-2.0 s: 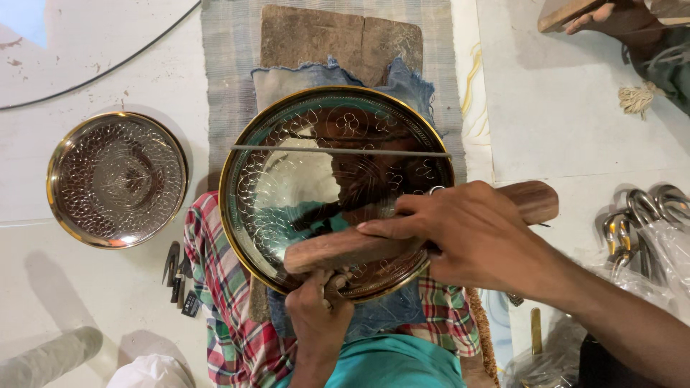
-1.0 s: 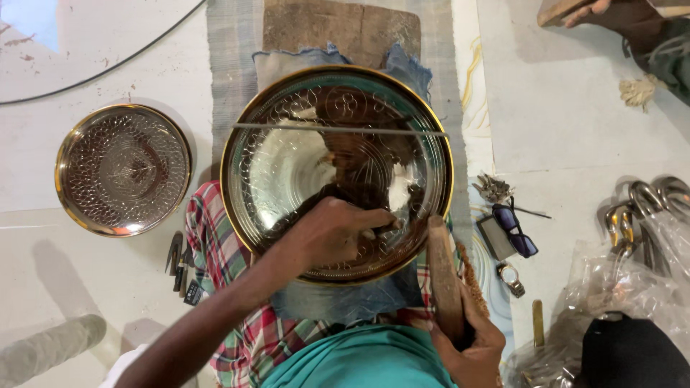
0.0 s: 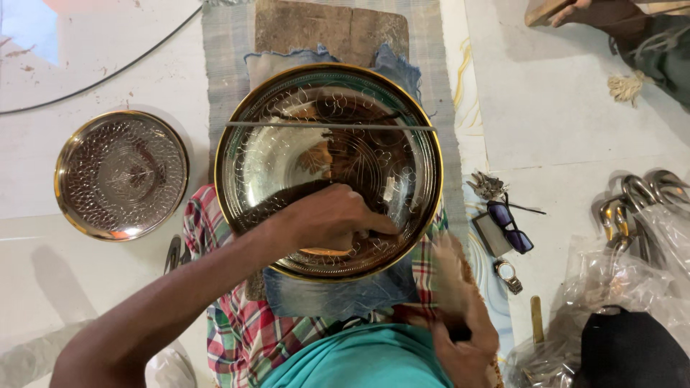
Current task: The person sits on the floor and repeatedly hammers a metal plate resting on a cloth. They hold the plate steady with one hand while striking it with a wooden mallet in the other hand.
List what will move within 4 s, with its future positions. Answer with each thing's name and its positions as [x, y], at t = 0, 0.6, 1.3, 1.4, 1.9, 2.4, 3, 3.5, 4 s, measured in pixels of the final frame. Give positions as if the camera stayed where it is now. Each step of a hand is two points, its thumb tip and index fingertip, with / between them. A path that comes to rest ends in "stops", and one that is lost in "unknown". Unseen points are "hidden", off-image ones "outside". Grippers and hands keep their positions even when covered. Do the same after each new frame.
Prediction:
wooden mallet stick: [453, 296] [423, 210] [421, 195] [427, 207] [436, 250] [430, 272] [429, 237] [431, 207] [428, 250]
small metal chisel: [386, 235] [347, 221] [330, 227] [332, 231] [366, 221] [373, 220] [357, 219] [310, 233] [365, 226]
left hand: [348, 233]/[399, 229] [332, 239]/[347, 211] [331, 242]/[330, 211] [336, 241]/[334, 209] [341, 241]/[368, 216] [338, 231]/[376, 210] [336, 238]/[360, 216] [322, 222]/[325, 219] [339, 239]/[371, 212]
right hand: [437, 318]/[456, 282] [457, 258]/[437, 193] [450, 229]/[390, 160] [457, 239]/[393, 181] [456, 295]/[451, 242] [434, 313]/[446, 264] [454, 278]/[446, 229] [461, 240]/[408, 183] [427, 296]/[440, 247]

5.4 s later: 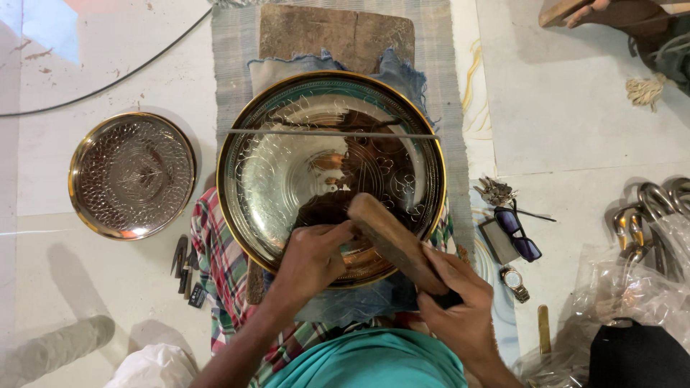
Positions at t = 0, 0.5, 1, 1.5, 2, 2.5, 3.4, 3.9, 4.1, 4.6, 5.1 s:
wooden mallet stick: [408, 253] [433, 300] [428, 277] [386, 210] [414, 221] [445, 245] [441, 308] [432, 262] [434, 245] [443, 236] [410, 202]
small metal chisel: [354, 235] [381, 254] [343, 238] [329, 237] [327, 251] [348, 236] [384, 261] [357, 230] [357, 230] [336, 246] [323, 251]
left hand: [335, 250]/[356, 225] [351, 244]/[388, 249] [328, 244]/[350, 221] [328, 247]/[335, 221] [335, 250]/[339, 231] [335, 250]/[352, 226] [354, 249]/[393, 255] [332, 237]/[358, 213] [330, 250]/[358, 216] [331, 256]/[346, 222] [325, 248]/[329, 231]
right hand: [425, 291]/[431, 246] [443, 320]/[464, 299] [429, 313]/[444, 269] [423, 246]/[394, 186] [445, 252]/[387, 192] [463, 277]/[439, 218] [444, 330]/[459, 297] [434, 305]/[447, 257] [445, 288]/[455, 240] [458, 263]/[427, 206] [448, 236]/[384, 179]

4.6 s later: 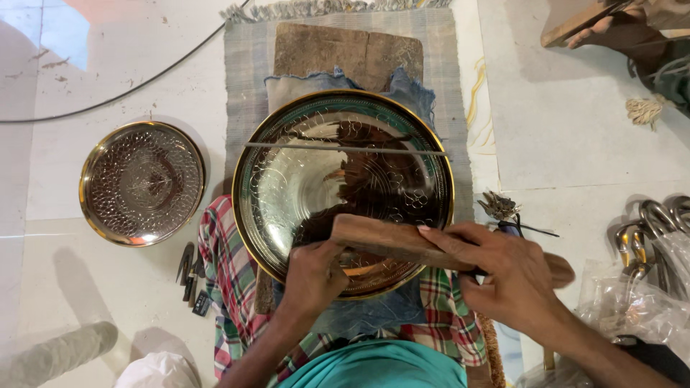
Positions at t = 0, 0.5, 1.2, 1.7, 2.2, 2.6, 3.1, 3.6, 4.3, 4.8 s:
wooden mallet stick: [447, 249] [416, 215] [402, 218] [440, 239] [461, 294] [429, 326] [439, 276] [411, 221] [438, 230] [450, 306]
small metal chisel: [341, 257] [328, 261] [329, 265] [340, 264] [374, 265] [378, 284] [341, 254] [341, 255] [326, 273] [384, 266]
left hand: [336, 267]/[351, 233] [330, 259]/[334, 242] [334, 268]/[339, 251] [341, 272]/[348, 247] [345, 277]/[378, 258] [354, 274]/[385, 282] [332, 263]/[346, 239] [337, 278]/[340, 241] [327, 265]/[331, 257] [358, 273]/[393, 257]
right hand: [462, 276]/[432, 219] [453, 249]/[391, 192] [433, 246]/[368, 200] [459, 263]/[409, 206] [454, 325]/[467, 285] [442, 348]/[454, 321] [432, 307]/[455, 269] [463, 267]/[420, 217] [469, 268]/[412, 208] [440, 339]/[465, 301]

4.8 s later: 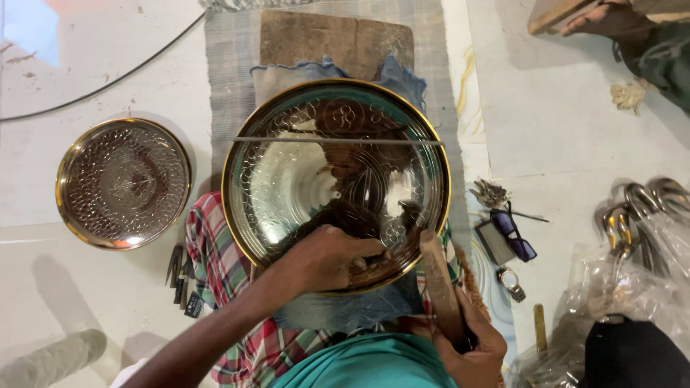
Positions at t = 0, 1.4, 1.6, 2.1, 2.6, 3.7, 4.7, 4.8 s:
wooden mallet stick: [444, 295] [419, 287] [410, 260] [434, 231] [421, 217] [432, 320] [448, 327] [446, 328]
small metal chisel: [378, 259] [347, 253] [334, 253] [322, 267] [355, 249] [379, 283] [392, 283] [392, 284]
left hand: [353, 267]/[388, 250] [333, 265]/[353, 236] [329, 265]/[332, 236] [328, 263]/[334, 244] [334, 270]/[355, 248] [370, 278]/[388, 285] [369, 269]/[400, 285] [368, 270]/[395, 286]
right hand: [436, 327]/[459, 289] [423, 325]/[436, 280] [421, 302]/[428, 254] [440, 254]/[376, 209] [456, 265]/[437, 222] [447, 346]/[461, 316] [447, 349]/[466, 321] [445, 347]/[466, 316]

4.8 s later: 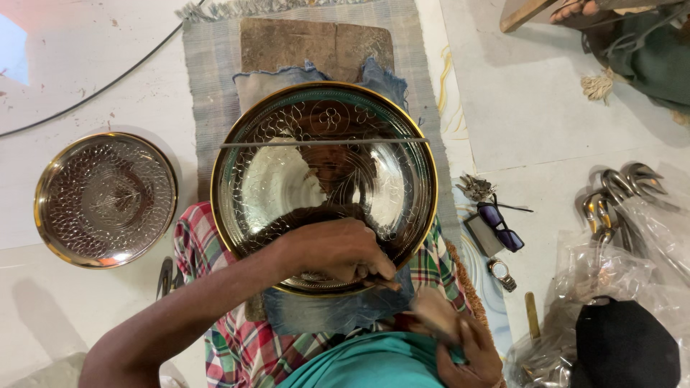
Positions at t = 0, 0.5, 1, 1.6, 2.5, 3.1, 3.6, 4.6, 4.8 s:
wooden mallet stick: [442, 323] [425, 301] [430, 289] [395, 243] [422, 266] [446, 320] [447, 332] [451, 298] [430, 277]
small metal chisel: [386, 283] [377, 268] [329, 245] [323, 270] [351, 267] [377, 278] [380, 289] [378, 263] [361, 259]
left hand: [361, 271]/[389, 284] [353, 275]/[389, 267] [325, 256]/[337, 240] [327, 268]/[324, 249] [336, 281]/[364, 259] [341, 279]/[379, 273] [355, 284]/[383, 289] [357, 270]/[384, 257] [348, 272]/[371, 247]
right hand: [443, 342]/[460, 309] [437, 334]/[449, 299] [437, 327]/[446, 281] [417, 272]/[378, 215] [456, 299]/[441, 246] [452, 355]/[465, 314] [453, 352]/[461, 325] [448, 336]/[459, 294] [453, 312]/[458, 260]

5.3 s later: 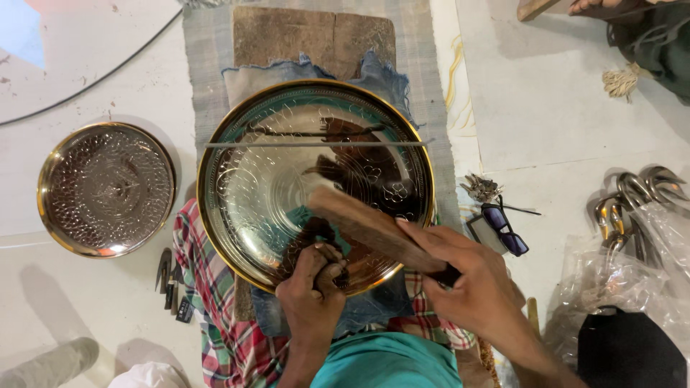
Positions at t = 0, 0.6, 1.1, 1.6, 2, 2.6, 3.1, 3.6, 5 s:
wooden mallet stick: [399, 242] [406, 220] [417, 233] [438, 299] [435, 318] [452, 306] [444, 306] [439, 296] [417, 220]
small metal chisel: [328, 264] [322, 277] [353, 256] [373, 267] [379, 281] [368, 248] [387, 265] [381, 261] [328, 270]
left hand: [328, 266]/[330, 251] [331, 276]/[334, 255] [338, 274]/[358, 249] [352, 280]/[381, 264] [353, 282]/[386, 280] [369, 259]/[385, 249] [364, 267]/[394, 265] [359, 264]/[391, 255] [334, 266]/[336, 247]
right hand: [433, 283]/[406, 218] [421, 234]/[351, 206] [459, 284]/[431, 233] [456, 338]/[463, 290] [453, 356]/[464, 326] [443, 343]/[464, 301] [443, 348]/[459, 305] [450, 329]/[462, 297] [441, 247]/[362, 208]

